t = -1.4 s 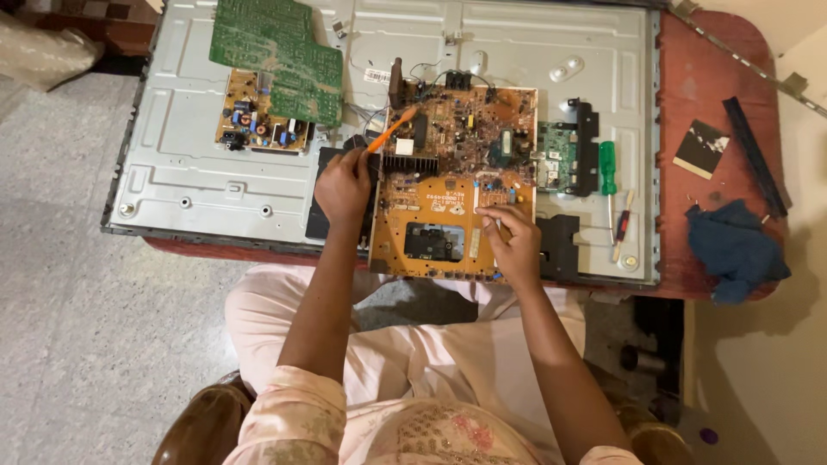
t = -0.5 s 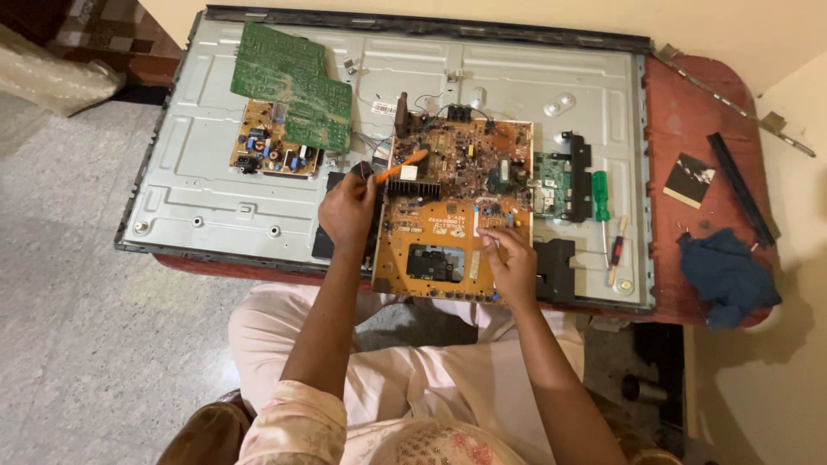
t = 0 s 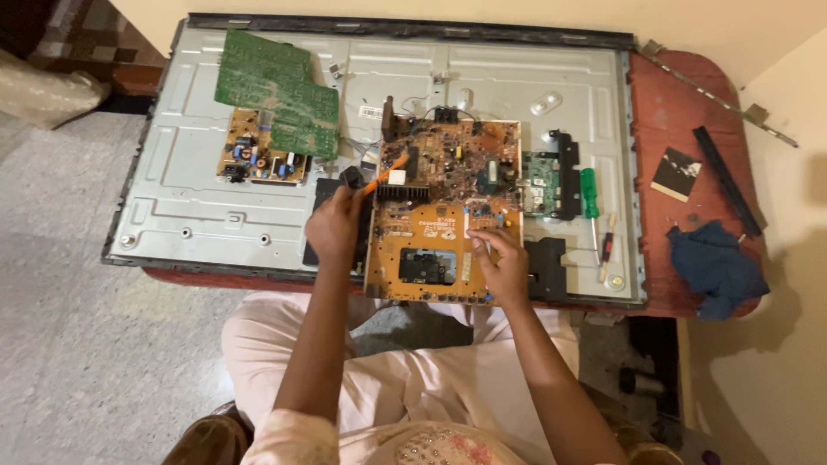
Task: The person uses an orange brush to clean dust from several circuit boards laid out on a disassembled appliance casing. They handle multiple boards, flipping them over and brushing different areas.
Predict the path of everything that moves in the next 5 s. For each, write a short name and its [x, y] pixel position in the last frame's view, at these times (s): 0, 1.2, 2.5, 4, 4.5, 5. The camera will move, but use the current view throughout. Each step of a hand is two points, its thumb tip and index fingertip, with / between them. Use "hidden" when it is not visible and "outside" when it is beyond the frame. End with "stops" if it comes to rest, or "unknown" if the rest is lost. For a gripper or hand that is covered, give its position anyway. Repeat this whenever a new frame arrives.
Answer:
orange brush: [382, 177] [383, 254] [385, 251] [476, 245] stops
left hand: [360, 189]/[348, 202] [365, 286]/[358, 288] [372, 261]/[362, 263] [447, 289]/[442, 253] [446, 291]/[446, 262] [449, 307]/[449, 275]
right hand: [474, 238]/[472, 230] [475, 242]/[472, 235] [472, 249]/[470, 242] [494, 262]/[493, 248] [493, 260]/[488, 255] [504, 271]/[499, 258]

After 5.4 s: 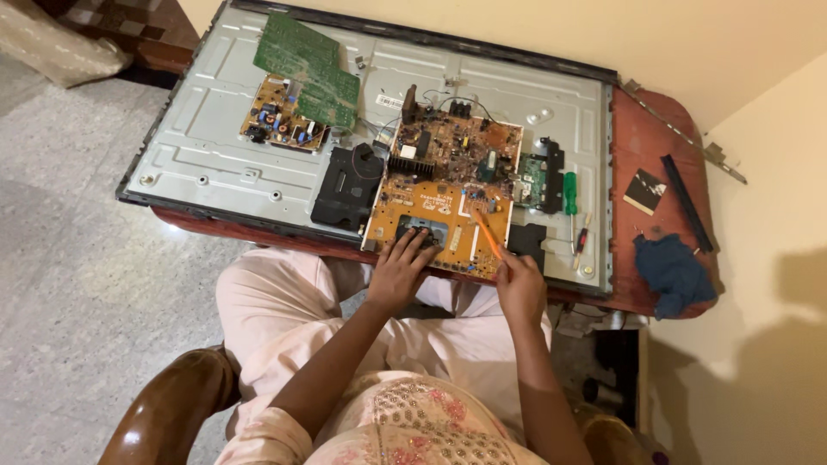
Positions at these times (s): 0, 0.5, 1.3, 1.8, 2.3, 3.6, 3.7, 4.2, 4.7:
orange brush: [490, 236] [528, 245] [530, 243] [542, 251] [532, 229] hidden hidden hidden [441, 119]
large brown circuit board with cutout: [447, 189] [447, 189] [446, 183] [442, 183] [441, 182] [432, 193] [432, 191] [459, 119] [422, 81]
L-shaped circuit board, green back and orange front: [308, 70] [308, 70] [308, 70] [303, 69] [300, 69] [238, 129] [236, 134] [219, 156] [241, 196]
left hand: [427, 272]/[435, 247] [436, 267]/[431, 248] [391, 204]/[394, 196] [308, 102]/[303, 108] [299, 98]/[299, 104] [204, 216]/[221, 193] [202, 218]/[216, 196] [200, 243]/[212, 219] [218, 276]/[230, 259]
right hand: [503, 264]/[502, 247] [530, 270]/[538, 253] [508, 266]/[516, 269] [512, 267]/[520, 271] [508, 252]/[516, 257] [471, 227]/[469, 222] [473, 226]/[474, 220] [488, 154]/[498, 144] [409, 99]/[422, 108]

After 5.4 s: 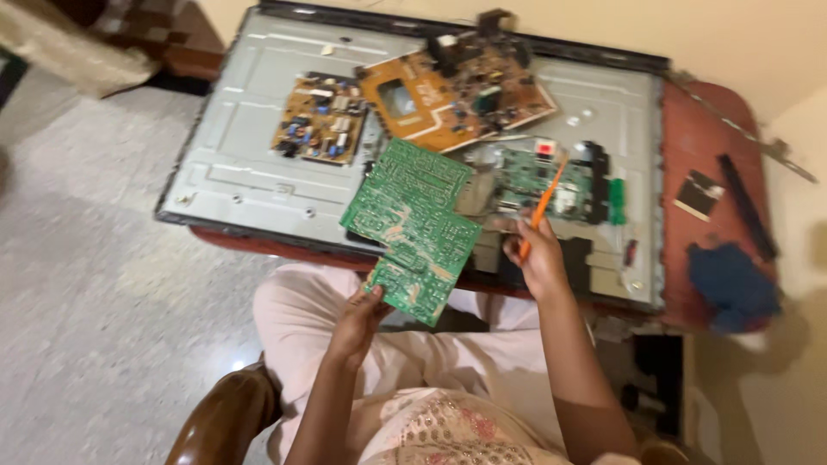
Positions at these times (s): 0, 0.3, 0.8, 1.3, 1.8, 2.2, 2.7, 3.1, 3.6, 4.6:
orange brush: [543, 207] [605, 249] [566, 245] [545, 245] [562, 245] [580, 246] [579, 267] [626, 255] [455, 233] [461, 224]
L-shaped circuit board, green back and orange front: [413, 226] [467, 211] [489, 201] [482, 206] [473, 200] [525, 168] [494, 203] stops
left hand: [377, 289]/[388, 279] [456, 279]/[459, 271] [497, 260]/[489, 247] [482, 270]/[480, 269] [464, 252]/[464, 235] [453, 184]/[463, 175] [424, 198]/[443, 189] [435, 208]/[444, 189] [462, 251]/[470, 253] [422, 241]/[439, 225]
right hand: [523, 221]/[523, 215] [578, 277]/[576, 262] [562, 281]/[565, 264] [552, 277]/[554, 259] [567, 280]/[571, 259] [584, 279]/[589, 257] [597, 294]/[594, 273] [629, 289]/[634, 268] [510, 264]/[513, 242] [552, 232]/[565, 213]

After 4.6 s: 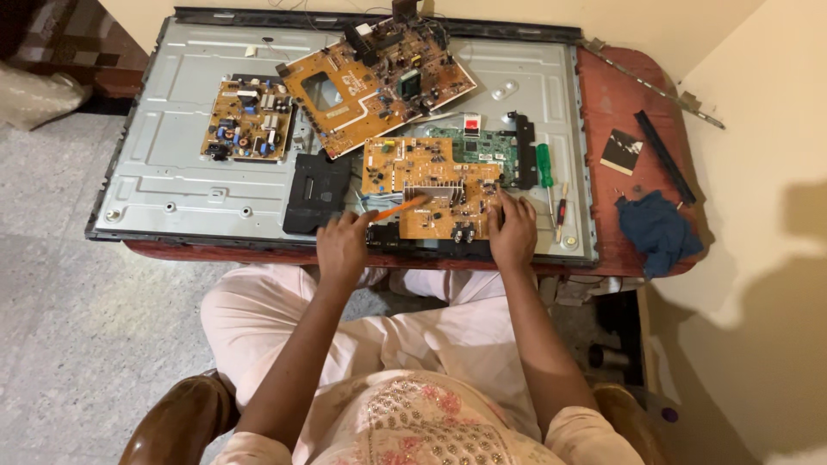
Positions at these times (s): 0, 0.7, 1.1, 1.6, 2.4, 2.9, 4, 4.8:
orange brush: [397, 209] [402, 209] [385, 215] [398, 217] [395, 255] [403, 235] [356, 207] [363, 213]
left hand: [360, 229]/[375, 212] [363, 220]/[380, 209] [352, 231]/[361, 222] [365, 238]/[376, 228] [373, 283]/[383, 263] [379, 268]/[386, 245] [338, 239]/[340, 218] [350, 246]/[352, 224]

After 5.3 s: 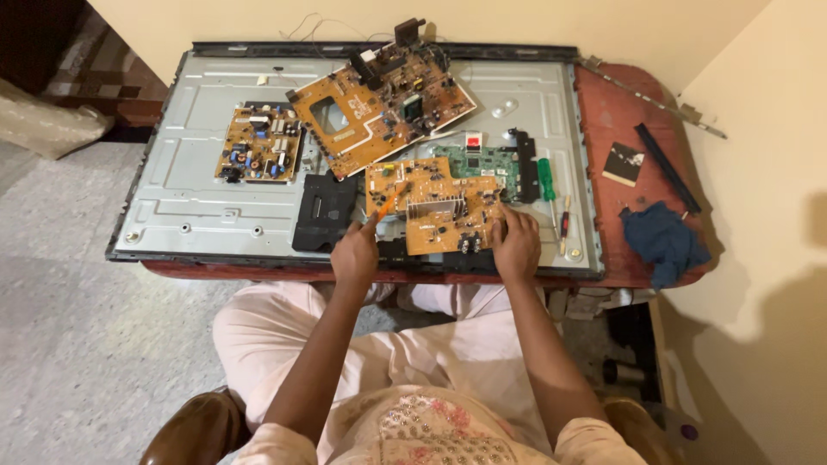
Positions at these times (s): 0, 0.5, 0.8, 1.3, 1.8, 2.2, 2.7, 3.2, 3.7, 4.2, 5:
orange brush: [381, 213] [376, 222] [400, 205] [374, 199] [350, 186] [352, 189] [401, 185] [391, 201] [357, 201] [411, 182] [390, 180]
left hand: [367, 232]/[375, 213] [356, 251]/[364, 230] [377, 232]/[387, 212] [355, 220]/[363, 210] [329, 208]/[342, 188] [339, 205]/[344, 193] [376, 199]/[389, 187] [361, 213]/[379, 199] [347, 203]/[357, 197] [382, 187]/[400, 181] [371, 199]/[384, 185]

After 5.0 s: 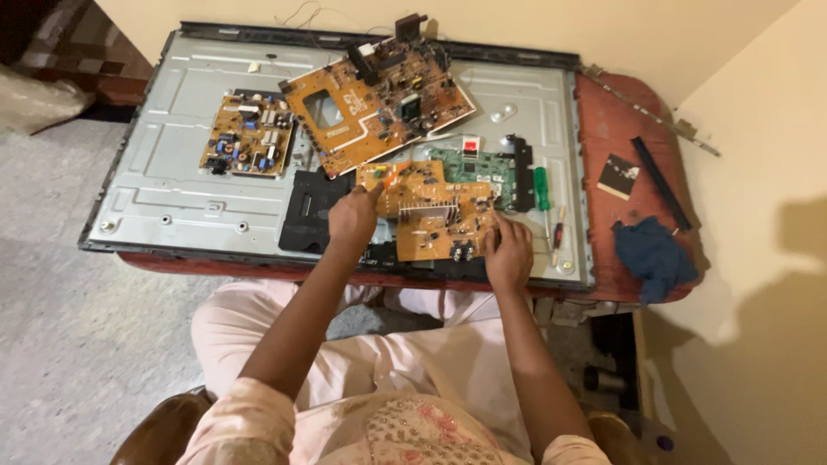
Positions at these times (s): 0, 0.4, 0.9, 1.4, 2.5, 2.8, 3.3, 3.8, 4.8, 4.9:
orange brush: [388, 181] [395, 192] [361, 223] [364, 224] [396, 184] [459, 188] [401, 190] [337, 193] [397, 233] [384, 236]
left hand: [368, 200]/[381, 186] [371, 219]/[388, 202] [337, 250]/[353, 229] [337, 253]/[354, 234] [372, 185]/[385, 181] [427, 205]/[441, 184] [371, 190]/[383, 187] [309, 210]/[323, 197] [363, 248]/[383, 235] [351, 254]/[364, 242]

